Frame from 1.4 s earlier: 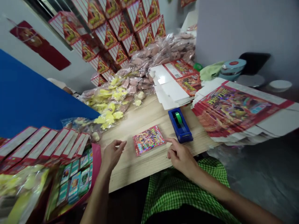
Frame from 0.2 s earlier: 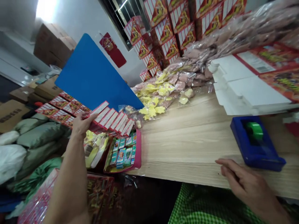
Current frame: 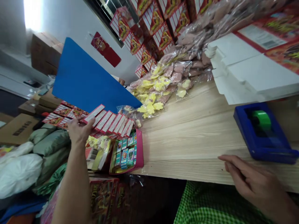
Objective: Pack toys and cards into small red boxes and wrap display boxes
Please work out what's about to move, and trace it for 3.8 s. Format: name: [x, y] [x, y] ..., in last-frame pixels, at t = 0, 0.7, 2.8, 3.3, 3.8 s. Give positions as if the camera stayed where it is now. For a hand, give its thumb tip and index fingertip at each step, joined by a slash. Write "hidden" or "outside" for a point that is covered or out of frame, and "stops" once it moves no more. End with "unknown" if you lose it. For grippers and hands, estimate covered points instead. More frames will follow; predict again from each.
red and white display carton: [259, 59] [259, 59] hidden hidden [154, 129]
left hand: [97, 118]/[85, 116] [112, 120]/[92, 112] [144, 132]/[146, 130] [162, 159]/[166, 157] unknown

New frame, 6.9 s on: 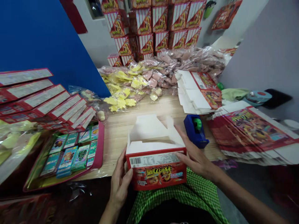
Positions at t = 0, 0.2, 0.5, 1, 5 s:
red and white display carton: [156, 157] [153, 159] [158, 167] [156, 170] [160, 144]
stack of small red boxes: [32, 96] [32, 96] [32, 96] [32, 96] [142, 117]
right hand: [176, 153]/[178, 128] [173, 155]/[167, 132] [177, 161]/[166, 154] [174, 145]/[171, 125] unknown

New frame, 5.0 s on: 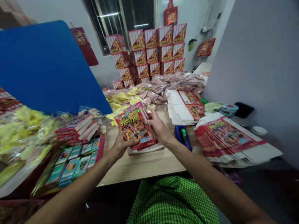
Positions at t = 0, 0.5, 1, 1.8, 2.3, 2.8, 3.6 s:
red and white display carton: [147, 147] [147, 147] [141, 127] stops
stack of small red boxes: [136, 127] [148, 124] [152, 124] stops
stack of small red boxes: [77, 131] [77, 131] [77, 131] [80, 128] [83, 124] [126, 117] [128, 122]
left hand: [138, 137]/[133, 120] [152, 144]/[150, 130] [158, 142]/[157, 129] [70, 118]/[72, 122] [84, 132]/[88, 126] [128, 128]/[127, 119] [131, 133]/[123, 121]

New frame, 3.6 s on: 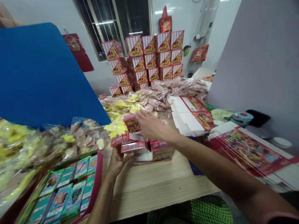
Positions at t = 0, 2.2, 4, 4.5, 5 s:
stack of small red boxes: [129, 137] [140, 132] [145, 126] stops
small red box with white flaps: [250, 149] [250, 149] [244, 147] [175, 168] [168, 208]
left hand: [134, 152]/[124, 137] [138, 139]/[134, 136] [153, 175]/[151, 166] [183, 198]/[173, 165] unknown
right hand: [142, 128]/[134, 116] [148, 136]/[147, 121] [235, 152]/[241, 135] [225, 208]/[206, 177] [165, 193]/[151, 172]

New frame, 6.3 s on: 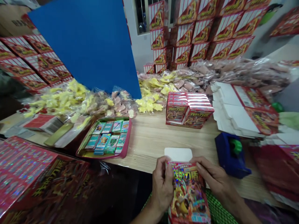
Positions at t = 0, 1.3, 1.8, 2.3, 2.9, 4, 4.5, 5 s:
small red box with white flaps: [188, 192] [184, 201] [184, 201] [179, 142] [181, 139] [177, 134] [181, 133] [165, 149]
left hand: [172, 165]/[174, 162] [171, 182]/[174, 172] [172, 183]/[178, 175] [167, 145]/[172, 139] [169, 137]/[174, 133] [171, 138]/[176, 135] [177, 133]/[176, 136] [152, 133]/[149, 137]
right hand: [197, 165]/[190, 166] [191, 181]/[187, 182] [194, 181]/[190, 184] [248, 167]/[243, 166] [243, 174]/[245, 182] [176, 138]/[177, 121] unknown

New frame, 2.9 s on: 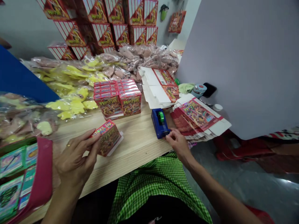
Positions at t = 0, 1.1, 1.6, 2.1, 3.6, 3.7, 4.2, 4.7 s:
small red box with white flaps: [107, 138] [98, 137] [101, 133] [100, 156] [74, 156] [79, 157] [89, 164] [90, 173]
yellow toy in clear bag: hidden hidden hidden hidden [100, 126] [95, 133] [101, 152] hidden
left hand: [98, 141]/[100, 134] [98, 142]/[102, 135] [104, 132]/[104, 136] [78, 146]/[79, 151] [96, 157]/[74, 140] [99, 158]/[76, 140] [112, 164]/[84, 141] [79, 150]/[65, 140]
right hand: [166, 137]/[168, 141] [105, 139]/[106, 117] unknown

